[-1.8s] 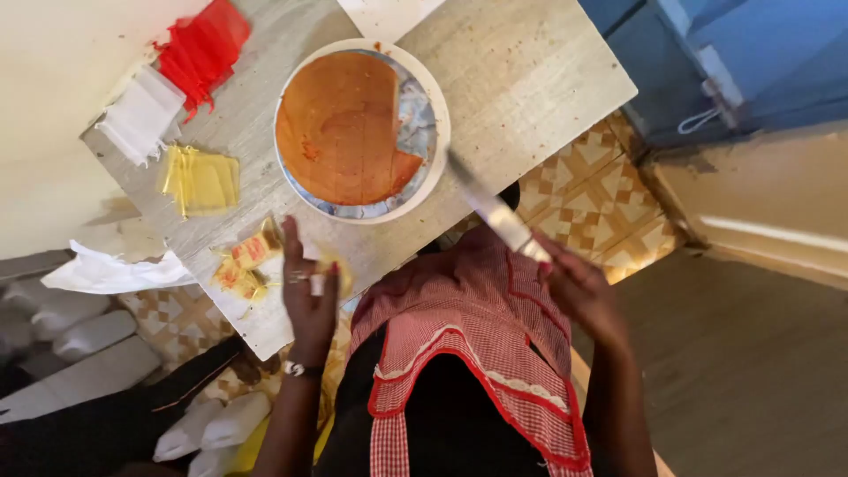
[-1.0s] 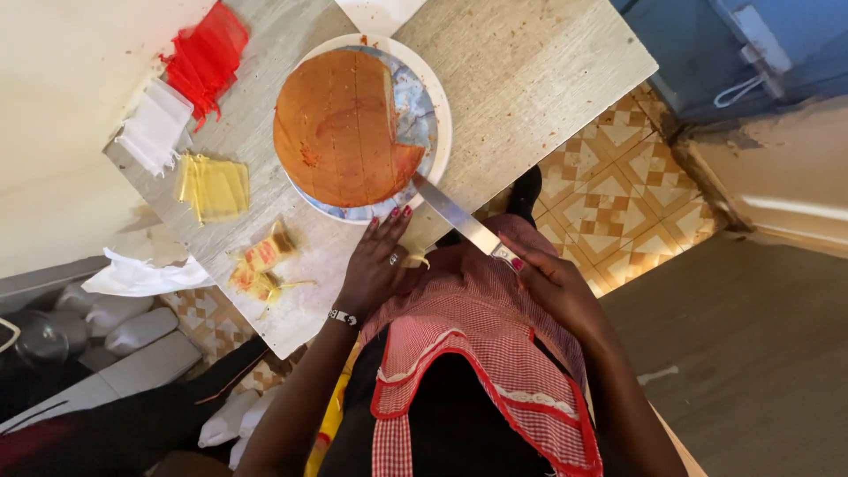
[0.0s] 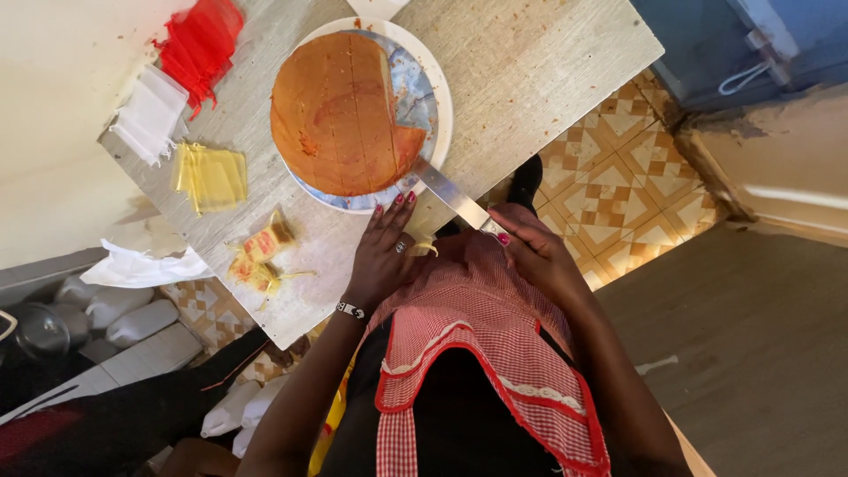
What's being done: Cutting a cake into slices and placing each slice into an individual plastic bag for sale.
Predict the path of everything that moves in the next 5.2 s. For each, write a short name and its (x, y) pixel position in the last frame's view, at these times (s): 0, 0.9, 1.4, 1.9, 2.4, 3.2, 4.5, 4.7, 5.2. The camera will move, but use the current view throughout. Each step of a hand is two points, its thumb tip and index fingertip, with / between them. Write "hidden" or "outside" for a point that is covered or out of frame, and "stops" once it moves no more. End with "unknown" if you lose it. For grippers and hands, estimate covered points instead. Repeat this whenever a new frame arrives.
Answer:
long steel knife: (461, 205) (549, 161) (475, 28) (470, 18) stops
red-marbled cake slice: (408, 144) (409, 106) (409, 106) (406, 106) (426, 101) (390, 110) (426, 139) (429, 147) (599, 91)
sheer yellow drawstring bag: (423, 244) (415, 241) (372, 258) (416, 256) (311, 229) (310, 98) (313, 112) stops
left hand: (425, 240)/(412, 242) (414, 242)/(405, 247) (365, 259)/(352, 255) (394, 260)/(397, 256) (281, 260)/(281, 256) (318, 129)/(275, 113) (363, 213)/(360, 218) (376, 225)/(363, 228) (437, 177)/(442, 160)
right hand: (507, 237)/(495, 212) (593, 220)/(586, 189) (434, 120)/(443, 71) (399, 143)/(396, 76) (420, 152)/(419, 56) (430, 84)/(390, 81) (523, 124)/(459, 65) (528, 126)/(464, 69) (718, 95)/(634, 78)

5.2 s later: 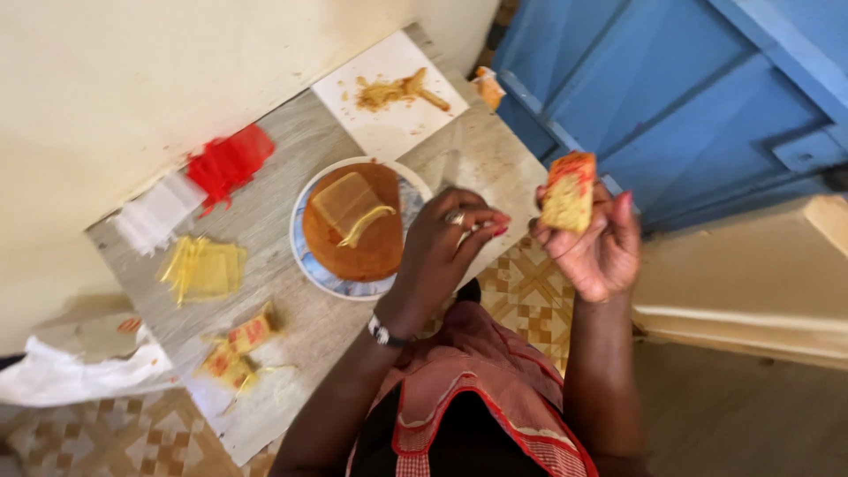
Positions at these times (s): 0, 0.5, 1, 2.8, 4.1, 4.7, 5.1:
red-marbled cake slice: (568, 192) (724, 215) (601, 184) (468, 160) (500, 213) (446, 240) (423, 246)
left hand: (500, 222)/(500, 214) (644, 163)/(631, 139) (589, 215)/(575, 184) (432, 141)/(448, 138) (369, 222)/(357, 197) (367, 227)/(356, 230) (355, 210)/(340, 195)
right hand: (629, 194)/(588, 184) (780, 240)/(757, 205) (628, 196)/(621, 174) unknown

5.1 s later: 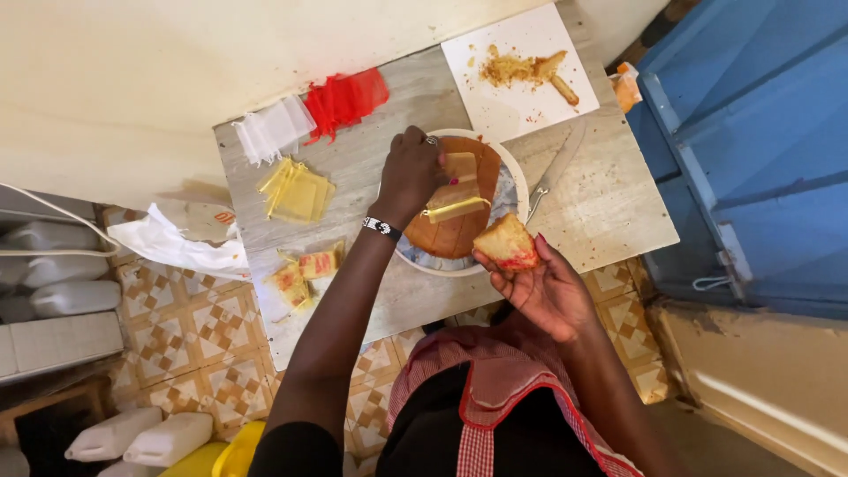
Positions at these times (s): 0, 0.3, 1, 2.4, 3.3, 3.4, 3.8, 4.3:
red-marbled cake slice: (506, 244) (500, 257) (506, 266) (550, 253) (615, 250) (595, 256) (590, 245) (584, 240)
sheer yellow drawstring bag: (453, 186) (454, 188) (502, 231) (497, 256) (482, 207) (485, 205) (515, 213) (537, 211)
left hand: (448, 182)/(439, 164) (445, 185)/(435, 159) (473, 237)/(492, 238) (503, 276)/(508, 241) (496, 219)/(484, 204) (499, 207)/(488, 195) (533, 212)/(519, 202) (563, 207)/(552, 205)
right hand: (541, 234)/(500, 231) (532, 251)/(496, 242) (547, 257)/(502, 247) (581, 242)/(545, 234) (672, 247)/(621, 226) (653, 252)/(605, 233) (631, 258)/(604, 230) (620, 252)/(602, 227)

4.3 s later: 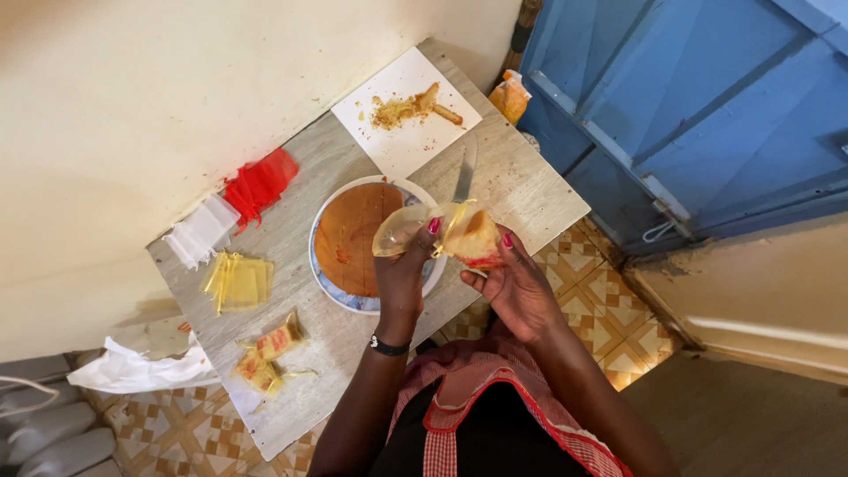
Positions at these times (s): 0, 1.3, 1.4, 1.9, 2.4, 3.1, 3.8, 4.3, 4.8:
red-marbled cake slice: (474, 240) (456, 237) (456, 235) (458, 237) (458, 242) (527, 228) (552, 246) (554, 243) (549, 250)
sheer yellow drawstring bag: (416, 231) (411, 222) (410, 222) (407, 220) (411, 217) (502, 188) (535, 223) (535, 216) (527, 217)
left hand: (438, 219)/(433, 220) (430, 219)/(423, 203) (431, 220)/(424, 204) (432, 222)/(432, 206) (419, 212)/(424, 193) (514, 238)/(503, 216) (529, 252)/(523, 239) (528, 245)/(522, 241) (528, 241)/(525, 239)
right hand: (505, 241)/(487, 224) (482, 241)/(467, 221) (482, 242)/(467, 221) (482, 241)/(469, 221) (481, 246)/(464, 220) (549, 231)/(543, 219) (569, 244)/(567, 237) (572, 244)/(570, 236) (566, 251)/(563, 242)

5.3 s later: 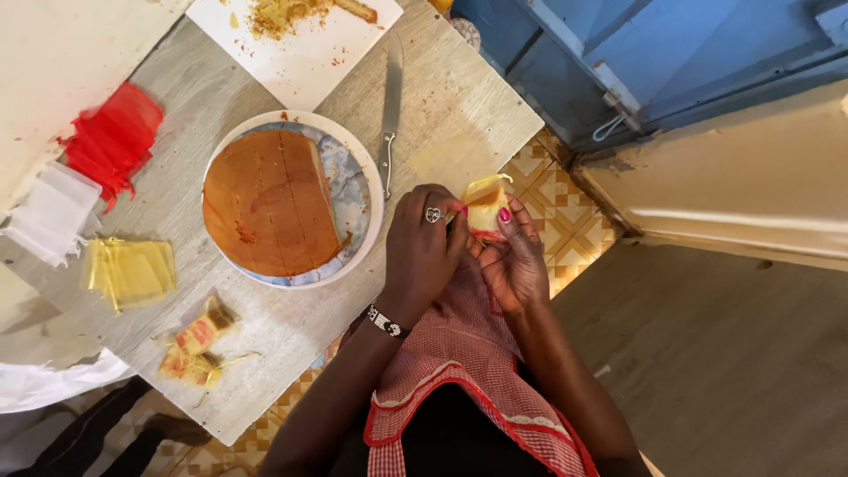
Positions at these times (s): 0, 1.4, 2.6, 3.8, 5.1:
red-marbled cake slice: (485, 212) (563, 90) (546, 91) (556, 80) (531, 172)
sheer yellow drawstring bag: (453, 170) (530, 12) (503, 44) (556, 22) (484, 235)
left hand: (465, 210)/(456, 210) (558, 49)/(556, 43) (558, 86)/(549, 85) (537, 94)/(532, 85) (492, 164)/(488, 165)
right hand: (506, 214)/(502, 197) (556, 98)/(571, 72) (548, 102)/(551, 79) (591, 72)/(550, 50) (549, 194)/(520, 141)

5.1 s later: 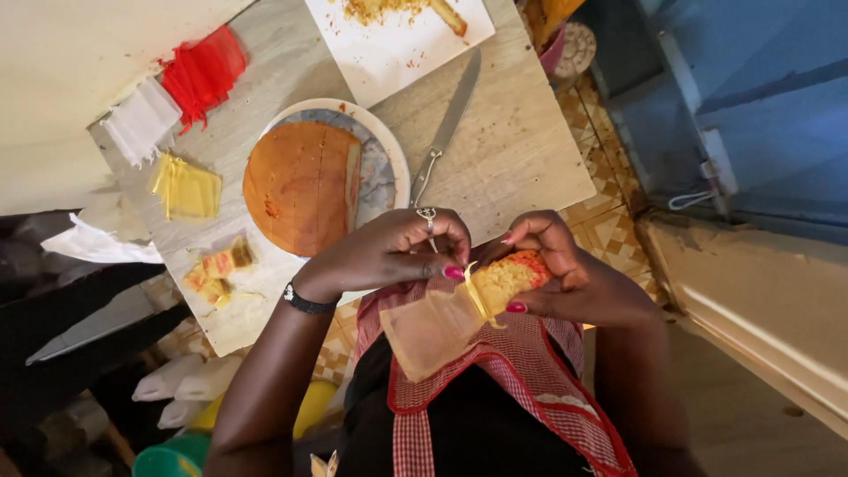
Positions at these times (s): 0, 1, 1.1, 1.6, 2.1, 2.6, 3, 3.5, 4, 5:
red-marbled cake slice: (509, 280) (500, 264) (501, 262) (507, 189) (524, 184) (529, 185) (535, 185) (543, 186) (550, 186) (569, 191)
sheer yellow drawstring bag: (433, 326) (450, 283) (451, 281) (490, 144) (506, 130) (513, 129) (526, 128) (533, 131) (524, 136) (585, 142)
left hand: (461, 270)/(466, 262) (466, 247)/(460, 248) (469, 242)/(462, 244) (473, 193)/(471, 175) (499, 181)/(498, 157) (496, 179)/(505, 157) (509, 173)/(509, 162) (529, 179)/(527, 169) (534, 195)/(533, 192) (524, 225)/(520, 217)
right hand: (515, 309)/(511, 245) (506, 291)/(505, 244) (505, 287)/(500, 233) (537, 194)/(527, 165) (530, 213)/(543, 161) (527, 216)/(549, 162) (528, 214)/(556, 162) (544, 202)/(563, 163) (547, 205)/(564, 169) (606, 186)/(565, 161)

